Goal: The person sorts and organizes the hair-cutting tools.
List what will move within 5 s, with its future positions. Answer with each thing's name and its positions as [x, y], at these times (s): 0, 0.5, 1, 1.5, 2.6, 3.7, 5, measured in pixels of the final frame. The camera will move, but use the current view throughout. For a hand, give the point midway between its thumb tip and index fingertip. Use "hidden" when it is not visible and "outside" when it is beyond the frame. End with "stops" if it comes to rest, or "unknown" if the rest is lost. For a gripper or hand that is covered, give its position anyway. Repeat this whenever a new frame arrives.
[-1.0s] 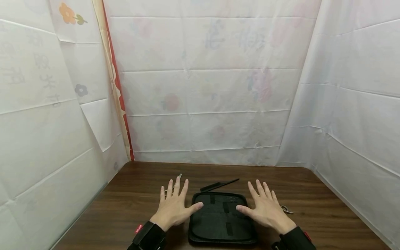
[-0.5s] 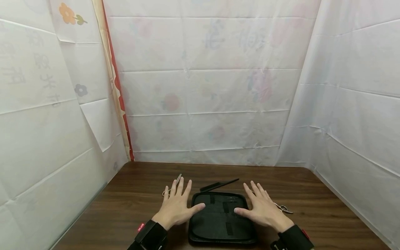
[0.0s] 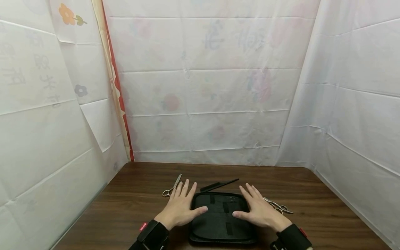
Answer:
right hand: [232, 199] [229, 207] [228, 215] [229, 218] [230, 214] [255, 196] [266, 211]

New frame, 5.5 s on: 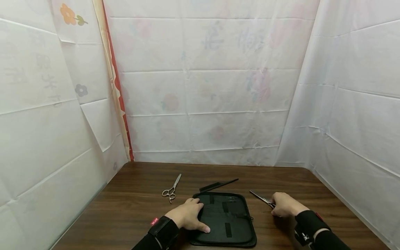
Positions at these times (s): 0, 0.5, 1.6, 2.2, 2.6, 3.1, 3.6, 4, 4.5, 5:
silver hair scissors: [270, 203] [270, 204] hidden [265, 199] [260, 199] [255, 201] [250, 204] [250, 206] stops

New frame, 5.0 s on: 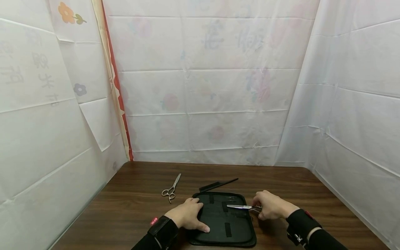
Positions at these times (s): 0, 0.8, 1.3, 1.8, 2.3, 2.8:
right hand: [252, 214] [250, 215] [248, 213] [245, 212] [244, 212] [248, 215]

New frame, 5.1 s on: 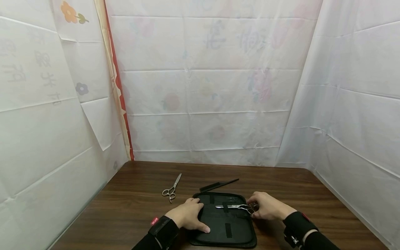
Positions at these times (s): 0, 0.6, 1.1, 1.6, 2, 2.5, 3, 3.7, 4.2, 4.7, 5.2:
silver hair scissors: [237, 206] [235, 206] [233, 206] [233, 206] [233, 206] [233, 206] [231, 206] [230, 206] [229, 206] stops
right hand: [244, 212] [242, 212] [240, 211] [243, 212] [243, 212] [242, 212] [241, 212] [240, 211] [239, 210] [236, 211] [234, 211]

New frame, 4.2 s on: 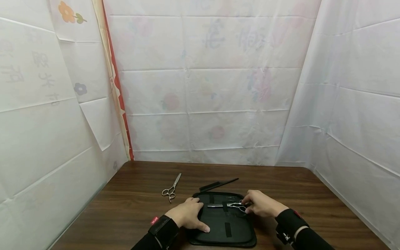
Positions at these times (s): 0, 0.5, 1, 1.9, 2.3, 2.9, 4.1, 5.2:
right hand: [238, 210] [235, 210] [233, 210] [230, 211] stops

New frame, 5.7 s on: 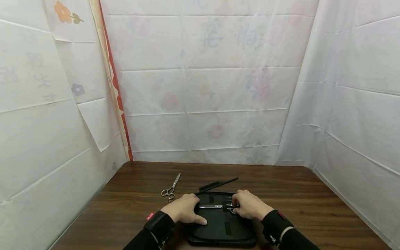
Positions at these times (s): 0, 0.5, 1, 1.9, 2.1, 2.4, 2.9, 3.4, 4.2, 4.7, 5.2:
silver hair scissors: [173, 187] [173, 187] [173, 187] [174, 187] [174, 187] [173, 187] [174, 189] [174, 191] [176, 189] [181, 189] [183, 192]
left hand: [198, 212] [189, 196] [175, 186] [168, 195] [167, 195] [165, 194] [164, 194] [164, 195] [166, 194] [170, 195] [172, 196]

